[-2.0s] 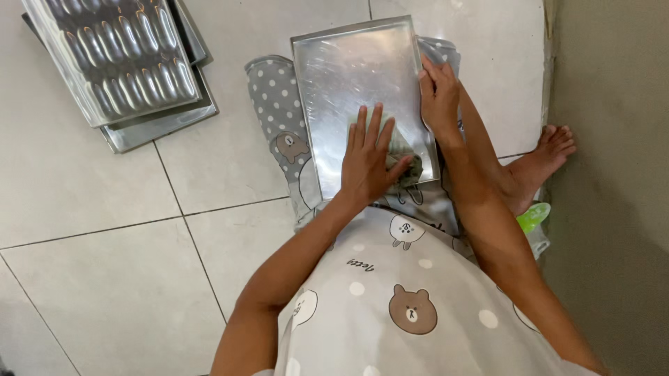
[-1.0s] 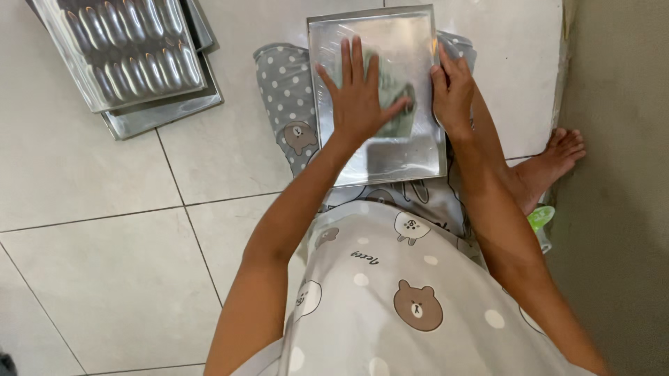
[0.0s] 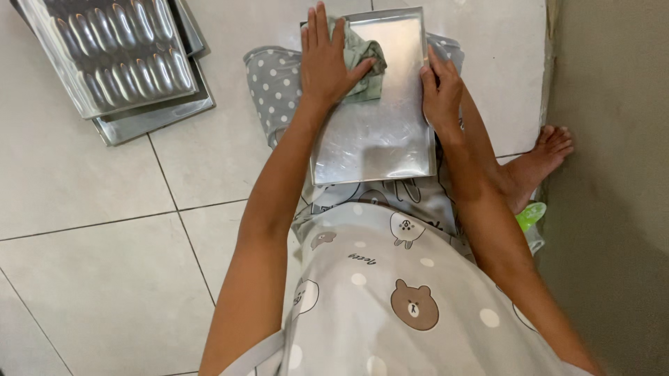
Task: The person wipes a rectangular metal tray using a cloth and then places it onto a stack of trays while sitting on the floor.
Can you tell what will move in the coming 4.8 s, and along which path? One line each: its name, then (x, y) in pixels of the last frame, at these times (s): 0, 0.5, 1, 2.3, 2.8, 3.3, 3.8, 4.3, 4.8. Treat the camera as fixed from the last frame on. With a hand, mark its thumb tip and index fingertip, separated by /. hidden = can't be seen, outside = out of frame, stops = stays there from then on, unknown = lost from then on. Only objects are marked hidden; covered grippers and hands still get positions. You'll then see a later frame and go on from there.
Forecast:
light green cloth: (352, 61) (395, 117) (395, 109) (402, 69) (385, 147) (394, 57) (383, 110) (375, 118) (353, 55)
left hand: (375, 57)/(342, 16) (419, 127)/(397, 82) (419, 119)/(400, 75) (418, 80)/(421, 43) (399, 173)/(392, 137) (411, 58)/(402, 32) (399, 118)/(391, 84) (391, 129)/(385, 91) (366, 54)/(354, 23)

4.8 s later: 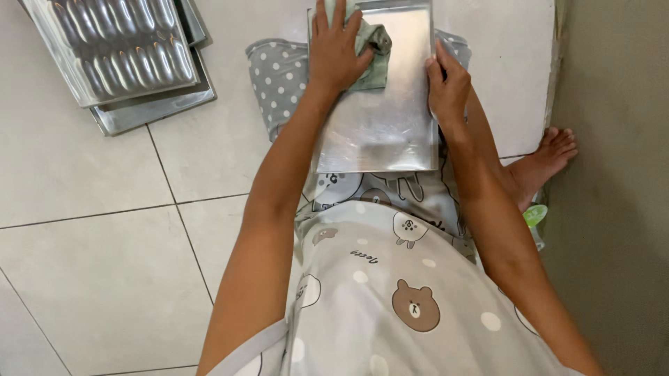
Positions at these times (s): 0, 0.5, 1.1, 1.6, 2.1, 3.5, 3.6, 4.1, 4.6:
light green cloth: (358, 47) (366, 133) (400, 94) (411, 58) (398, 132) (366, 112) (359, 138) (361, 51) (393, 124)
left hand: (371, 46)/(360, 14) (387, 156)/(380, 117) (415, 113)/(412, 74) (423, 74)/(430, 34) (420, 161)/(412, 134) (384, 128)/(373, 101) (379, 166)/(367, 139) (368, 45)/(354, 20) (414, 130)/(408, 97)
right hand: (431, 57)/(438, 38) (429, 57)/(432, 39) (442, 54)/(431, 41) (446, 52)/(430, 47) (432, 55)/(428, 45) (427, 59)/(424, 50) (429, 59)/(425, 47) (426, 58)/(426, 40) (437, 55)/(426, 44)

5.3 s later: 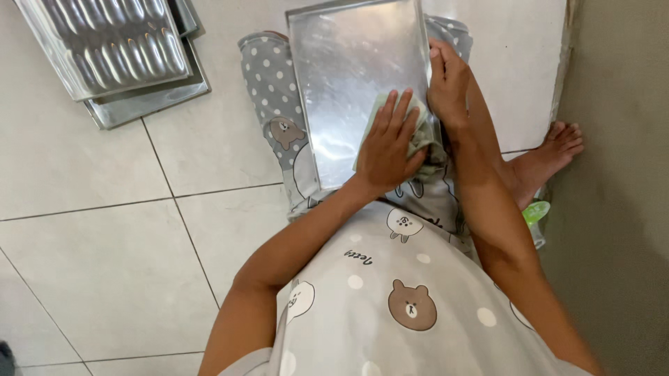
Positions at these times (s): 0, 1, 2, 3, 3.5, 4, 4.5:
light green cloth: (403, 136) (408, 127) (395, 54) (353, 51) (374, 115) (393, 79) (403, 65)
left hand: (427, 146)/(418, 110) (420, 129)/(420, 91) (417, 42)/(402, 3) (363, 42)/(346, 11) (394, 132)/(383, 89) (420, 88)/(406, 44) (420, 70)/(414, 22)
right hand: (436, 49)/(425, 39) (429, 49)/(426, 33) (436, 53)/(428, 36) (431, 50)/(428, 37) (431, 50)/(429, 36) (445, 44)/(426, 36) (431, 39)/(415, 55)

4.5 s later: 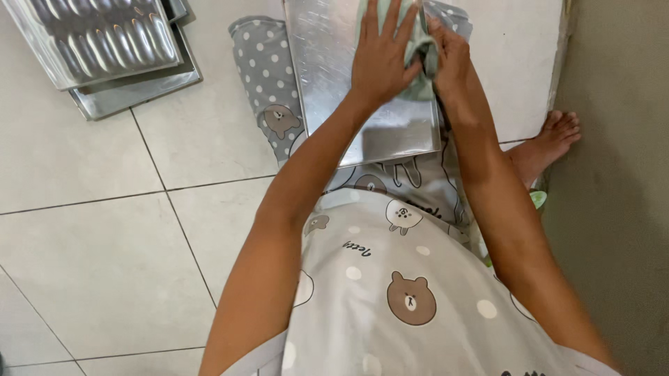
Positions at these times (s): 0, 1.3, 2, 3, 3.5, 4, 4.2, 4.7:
flat rectangular metal tray: (364, 74) (394, 87) (391, 77) (389, 70) (387, 77) (387, 72) (397, 77) (388, 79)
light green cloth: (403, 50) (394, 136) (414, 103) (416, 97) (412, 102) (372, 40) (397, 73) (372, 41)
left hand: (420, 56)/(416, 5) (413, 165)/(406, 116) (426, 132)/(429, 76) (423, 122)/(426, 77) (420, 130)/(425, 79) (379, 48)/(373, 9) (404, 88)/(401, 43) (379, 49)/(370, 9)
right hand: (433, 22)/(416, 40) (467, 60)/(468, 33) (461, 62)/(460, 43) (461, 55)/(462, 31) (458, 64)/(460, 41) (457, 56)/(462, 29) (458, 6)/outside (445, 4)/outside

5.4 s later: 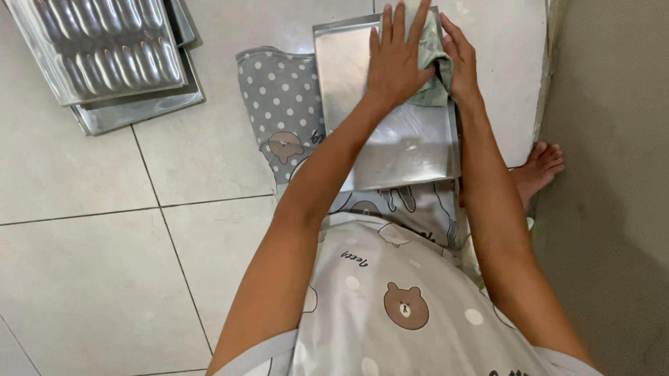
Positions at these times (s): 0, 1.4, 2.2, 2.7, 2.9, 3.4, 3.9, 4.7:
light green cloth: (420, 61) (417, 82) (427, 77) (421, 149) (427, 102) (419, 138) (424, 61) (413, 51)
left hand: (434, 65)/(427, 4) (427, 99)/(414, 44) (439, 87)/(435, 33) (425, 177)/(428, 120) (432, 117)/(425, 64) (422, 161)/(424, 106) (435, 67)/(429, 16) (426, 56)/(414, 6)

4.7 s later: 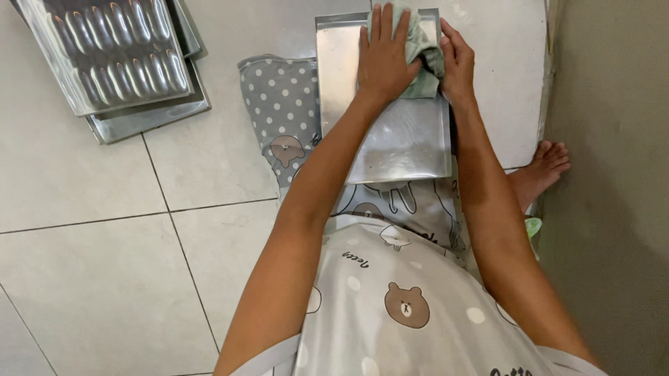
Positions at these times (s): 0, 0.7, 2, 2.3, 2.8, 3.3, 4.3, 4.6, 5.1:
flat rectangular metal tray: (384, 98) (382, 96) (380, 95) (379, 97) (379, 94) (380, 94) (383, 102) (389, 103) (393, 114)
light green cloth: (409, 53) (405, 53) (382, 55) (349, 137) (345, 80) (342, 59) (353, 145) (378, 93) (402, 157)
left hand: (421, 58)/(408, 9) (408, 59)/(393, 8) (329, 67)/(314, 40) (317, 65)/(308, 40) (310, 59)/(307, 35) (310, 63)/(310, 40) (323, 63)/(305, 36) (342, 85)/(322, 41) (347, 103)/(321, 66)
right hand: (444, 35)/(440, 17) (443, 33)/(439, 14) (369, 45)/(393, 8) (336, 141)/(342, 110) (328, 77)/(334, 43) (324, 49)/(331, 21) (342, 144)/(342, 114) (365, 84)/(374, 55) (395, 158)/(395, 131)

